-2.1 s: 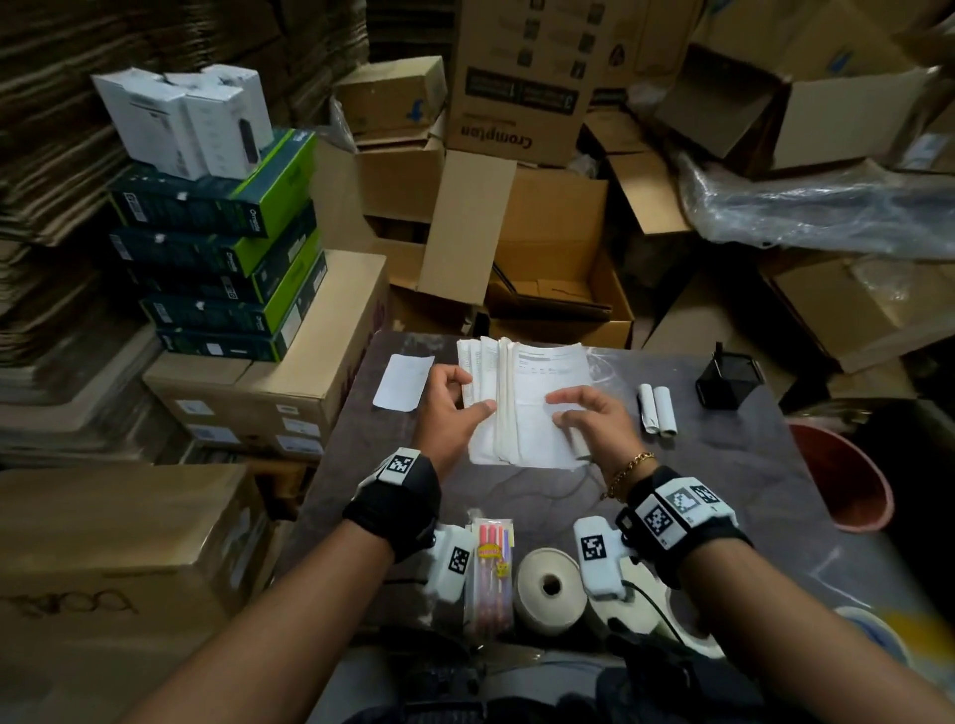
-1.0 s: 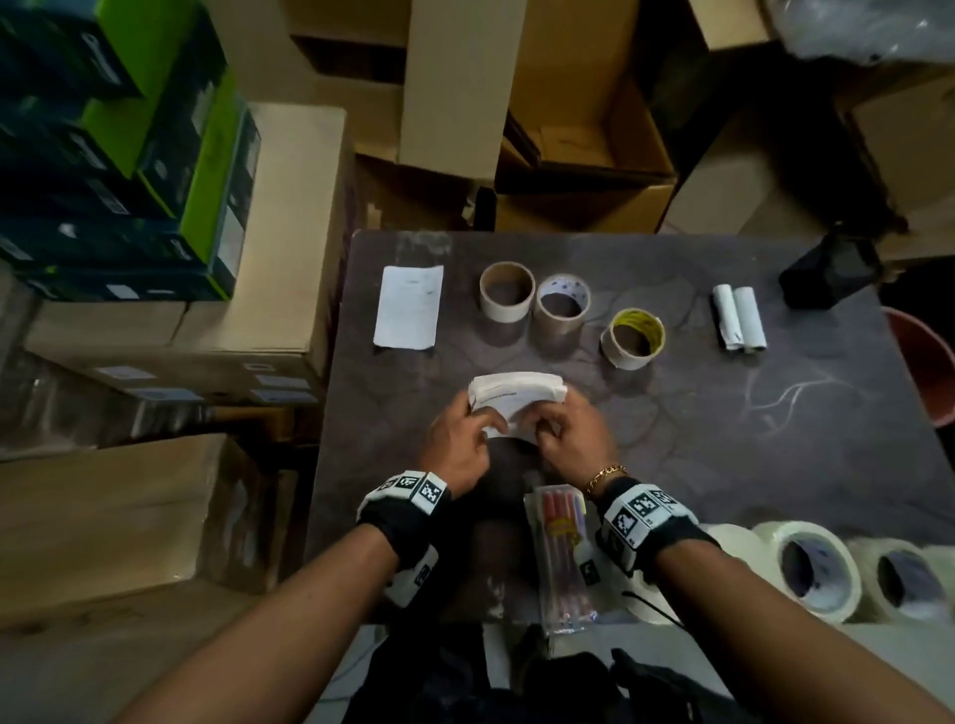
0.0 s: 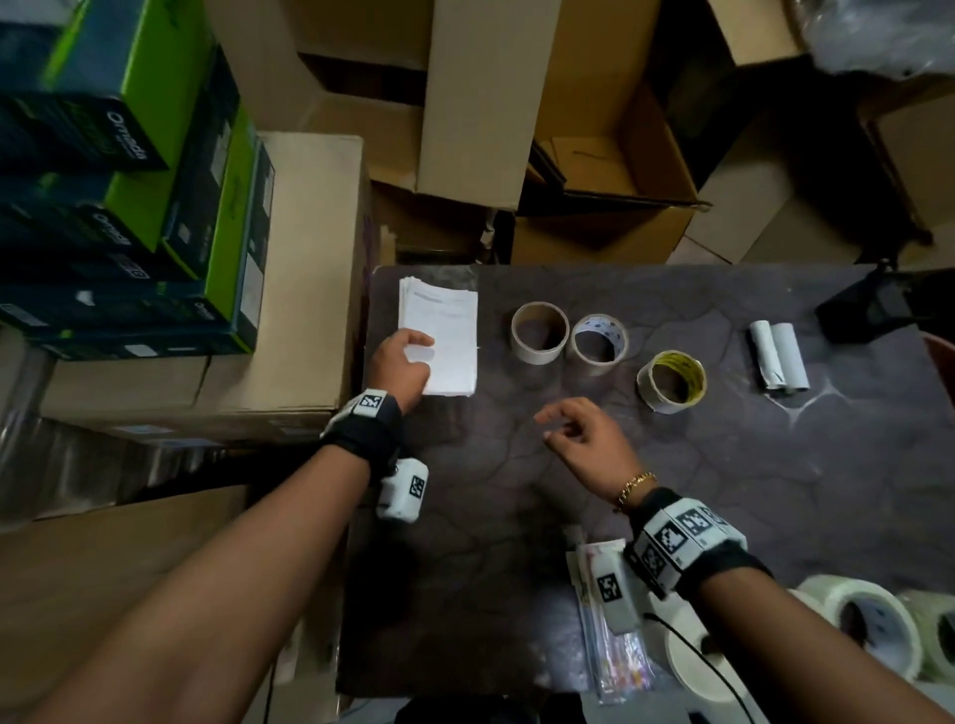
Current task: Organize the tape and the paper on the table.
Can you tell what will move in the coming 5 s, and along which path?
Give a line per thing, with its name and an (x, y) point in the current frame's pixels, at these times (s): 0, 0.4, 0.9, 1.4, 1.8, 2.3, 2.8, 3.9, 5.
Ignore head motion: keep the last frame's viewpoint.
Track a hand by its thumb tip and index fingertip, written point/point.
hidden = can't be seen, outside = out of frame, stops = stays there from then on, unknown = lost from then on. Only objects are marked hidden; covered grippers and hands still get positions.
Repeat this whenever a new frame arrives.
plain brown tape core: (539, 331) (539, 331) (539, 331) (544, 332) (561, 386) (866, 504) outside hidden hidden
tape core with white and blue lining: (598, 343) (598, 343) (598, 343) (598, 343) (598, 343) (598, 343) (598, 343) (594, 343) (856, 510)
tape core with yellow lining: (671, 381) (671, 381) (671, 381) (669, 380) (676, 391) (912, 502) outside hidden outside
left hand: (416, 374)/(434, 347) (414, 372)/(429, 352) (460, 362)/(456, 335) (551, 361)/(536, 302) (577, 414)/(545, 348) (892, 541)/(840, 460) outside/(948, 506) (626, 454)/(600, 411) (898, 556)/(868, 502)
right hand: (548, 436)/(538, 425) (574, 453)/(565, 442) (603, 451)/(595, 440) (655, 405)/(679, 363) (665, 416)/(692, 357) (917, 539)/(925, 477) outside (598, 377)/(609, 314) (875, 556)/(871, 475)

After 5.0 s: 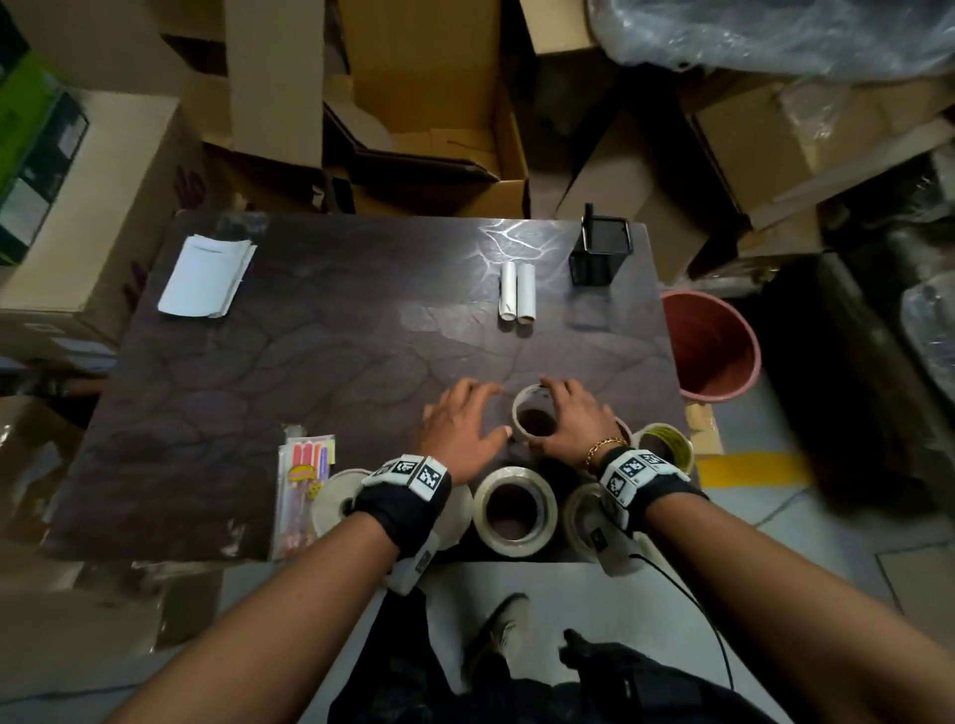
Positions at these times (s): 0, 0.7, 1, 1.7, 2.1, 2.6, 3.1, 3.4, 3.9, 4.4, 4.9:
tape core with white and blue lining: (537, 413) (525, 432) stops
thick clear tape roll: (515, 511) (526, 514) (525, 513) (523, 428) (387, 329) (294, 260) stops
clear tape roll: (597, 522) (605, 527) (604, 526) (610, 428) (467, 320) (363, 257) (351, 254) stops
clear tape roll with blue print: (679, 525) (679, 525) (679, 525) (679, 525) (679, 525) (679, 525) (679, 525) (679, 525) (679, 525) (674, 529) (525, 376)
left hand: (507, 427)/(499, 388) (548, 535)/(530, 474) (545, 568)/(528, 478) (553, 462)/(520, 390) (410, 355)/(370, 303) (308, 282)/(283, 237) (302, 270)/(275, 224) (349, 292)/(338, 252) (540, 450)/(544, 406) (584, 513)/(593, 461) (473, 391)/(470, 346)
right hand: (524, 442)/(544, 380) (591, 512)/(597, 471) (579, 567)/(599, 484) (590, 460)/(627, 376) (448, 347)/(482, 279) (341, 279)/(371, 221) (347, 280)/(376, 227) (433, 322)/(457, 283) (593, 474)/(618, 440) (644, 553)/(710, 507) (503, 410)/(550, 346)

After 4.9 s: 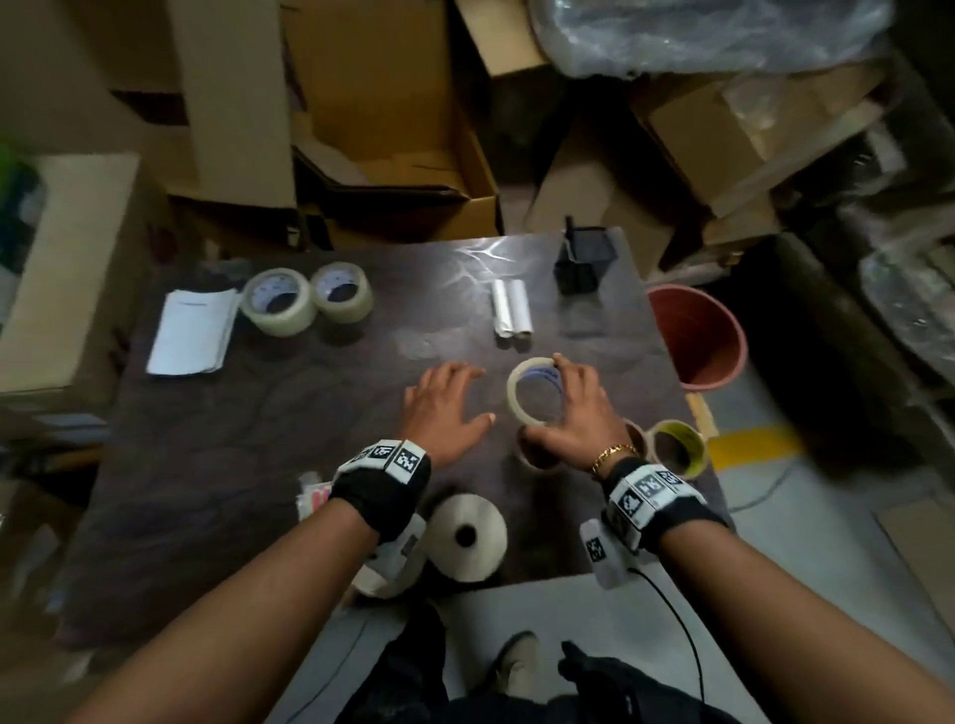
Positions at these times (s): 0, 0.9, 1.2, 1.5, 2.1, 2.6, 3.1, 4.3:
clear tape roll with blue print: (539, 393) (316, 341) stops
thin white paper roll: (501, 307) (501, 307) (501, 307) (501, 307) (502, 305) (536, 345) (600, 502) (565, 504)
thin white paper roll: (519, 307) (519, 307) (519, 307) (519, 307) (520, 303) (558, 340) (630, 511) (592, 507)
left hand: (493, 415)/(482, 371) (289, 380)/(276, 348) (340, 378)/(330, 346) (442, 371)/(435, 338) (517, 326)/(511, 312) (555, 377)/(551, 355) (621, 550)/(617, 512) (481, 544)/(468, 497)
right hand: (524, 430)/(559, 360) (300, 370)/(326, 307) (363, 360)/(380, 319) (470, 352)/(481, 325) (522, 323)/(513, 305) (553, 373)/(544, 348) (631, 544)/(614, 516) (497, 531)/(492, 479)

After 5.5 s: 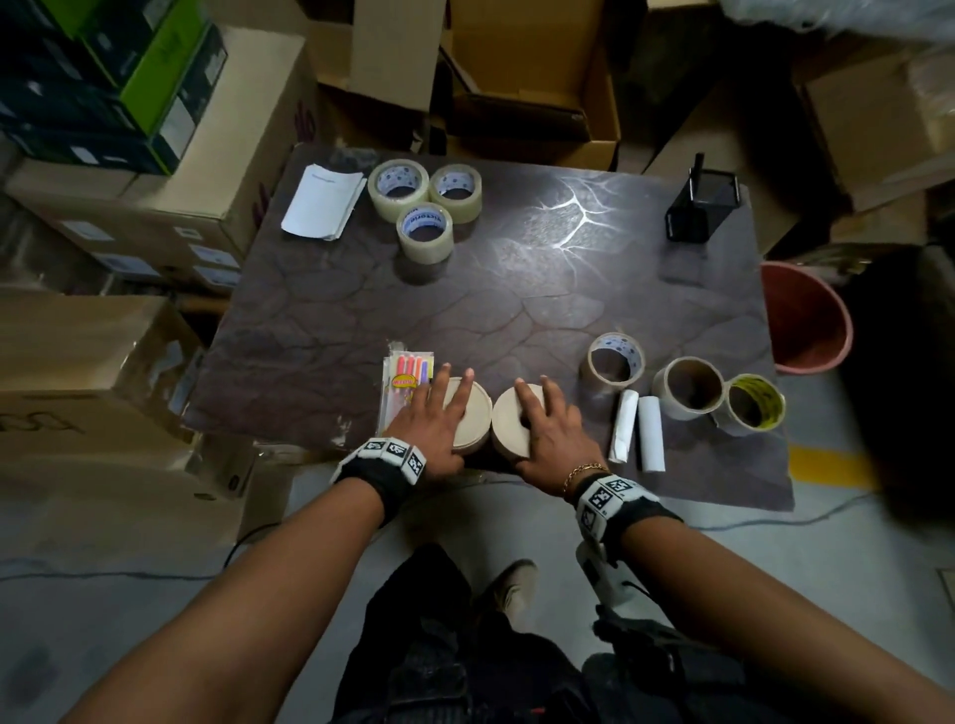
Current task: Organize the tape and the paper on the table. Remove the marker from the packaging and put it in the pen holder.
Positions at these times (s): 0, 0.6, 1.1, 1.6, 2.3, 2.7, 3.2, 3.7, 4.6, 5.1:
large white label roll: (460, 413) (507, 266) (541, 187) stops
large white label roll: (524, 419) (582, 270) (603, 182) (595, 185) (595, 195) stops
clear marker packet with yellow header: (403, 391) (403, 391) (403, 391) (403, 391) (403, 391) (406, 401) (410, 400) (479, 332) (587, 167) (565, 97)
left hand: (458, 459)/(468, 373) (516, 302)/(503, 223) (550, 214)/(536, 154) (553, 206)/(542, 147) (511, 264)/(499, 235) (416, 394)/(403, 381) (407, 401)/(408, 396) (484, 327)/(479, 323) (601, 181)/(620, 148) (578, 100)/(595, 59)
right hand: (510, 468)/(518, 382) (565, 309)/(594, 230) (585, 207)/(617, 149) (580, 204)/(598, 179) (565, 266)/(575, 232) (476, 414)/(478, 386) (418, 424)/(419, 404) (477, 356)/(482, 338) (609, 227)/(604, 230) (605, 152)/(617, 144)

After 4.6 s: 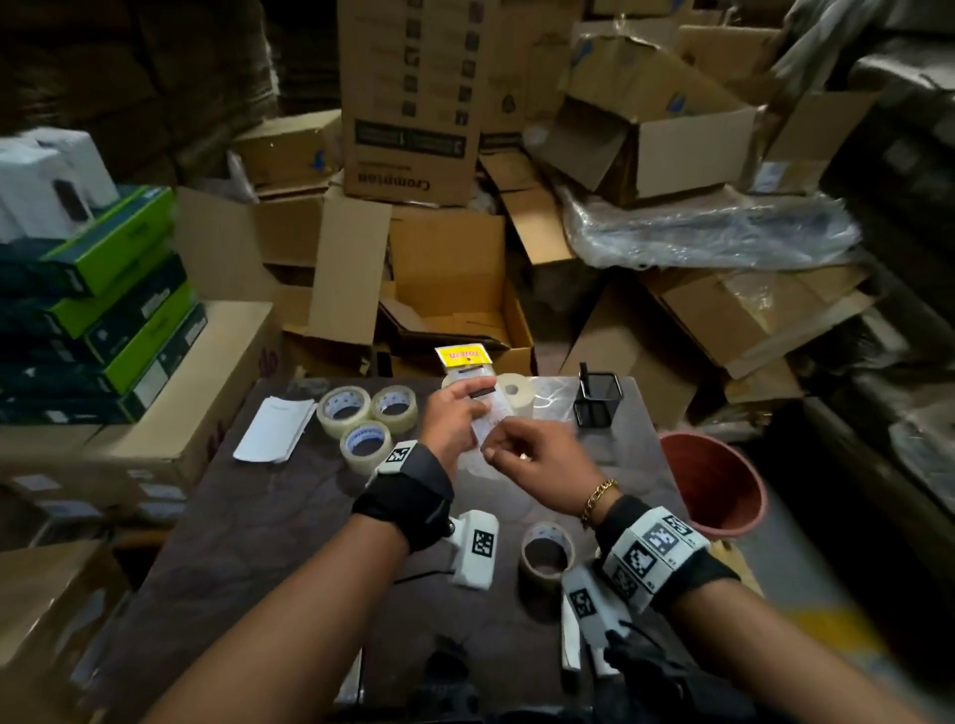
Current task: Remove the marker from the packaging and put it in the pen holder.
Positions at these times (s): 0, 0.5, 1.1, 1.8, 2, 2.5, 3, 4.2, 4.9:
clear marker packet with yellow header: (477, 400) (456, 359) (460, 349) (511, 374) (535, 384) (534, 420) (540, 428) (524, 320) (533, 329)
bunch of red and pink markers: hidden hidden (487, 395) (538, 438) (563, 437) (619, 362) (608, 380) (595, 378) (595, 378)
left hand: (485, 413)/(496, 387) (455, 366)/(462, 341) (456, 352)/(462, 328) (515, 377)/(524, 354) (541, 383)/(550, 364) (548, 415)/(554, 400) (553, 420)/(557, 411) (536, 326)/(536, 312) (543, 334)/(543, 320)
right hand: (490, 452)/(488, 453) (477, 399)/(489, 390) (488, 422)/(498, 411) (535, 429)/(526, 419) (560, 422)/(550, 414) (620, 377)/(615, 364) (614, 380)/(610, 378) (567, 359)/(566, 356) (562, 379)/(556, 366)

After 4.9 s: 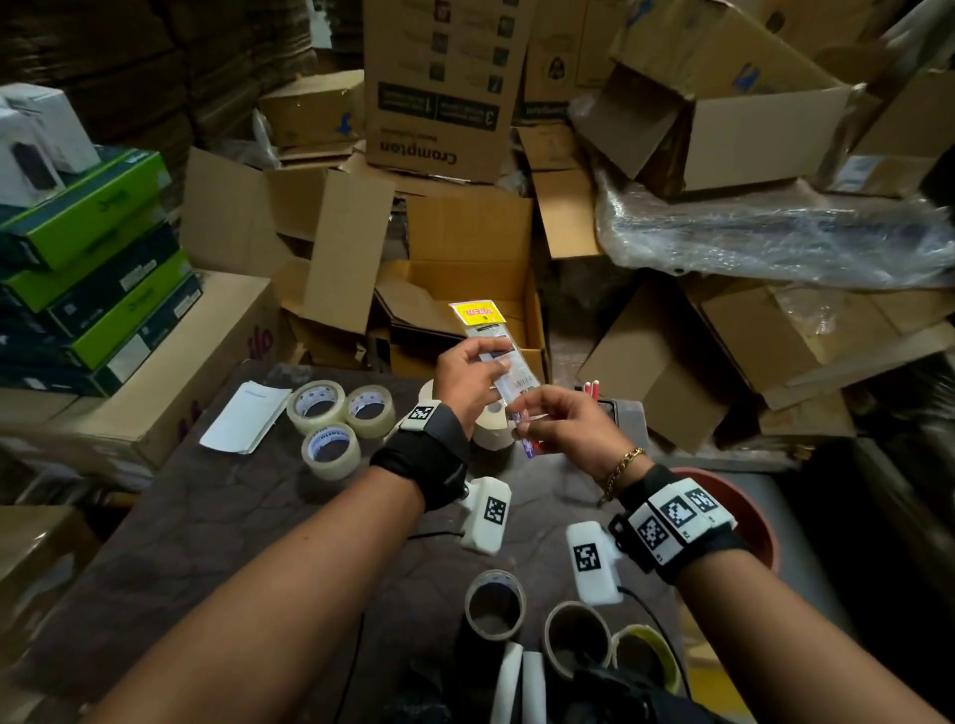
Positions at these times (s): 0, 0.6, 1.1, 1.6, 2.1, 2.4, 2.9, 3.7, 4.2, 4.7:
clear marker packet with yellow header: (498, 358) (503, 365) (532, 470) (538, 472) (565, 562) (545, 602) stops
packet of multicoloured markers: (274, 620) (274, 620) (274, 620) (274, 620) (274, 620) (274, 620) (273, 656) (353, 553) (433, 453) (476, 401)
purple and orange markers: (525, 425) (562, 474) (616, 378) (592, 409) stops
left hand: (507, 367)/(511, 349) (509, 381)/(518, 361) (533, 463)/(540, 455) (537, 468)/(541, 462) (547, 526)/(553, 520) (479, 538)/(484, 531) (271, 604)/(275, 597) (311, 562)/(319, 542) (421, 466)/(441, 437) (469, 416)/(482, 383)
right hand: (519, 427)/(512, 411) (563, 476)/(547, 464) (610, 389)/(605, 379) (625, 412)/(619, 402) (582, 573)/(585, 560) (559, 606)/(567, 609) (328, 636)/(333, 619) (320, 605)/(326, 570) (423, 493)/(420, 479) (505, 454)/(519, 449)

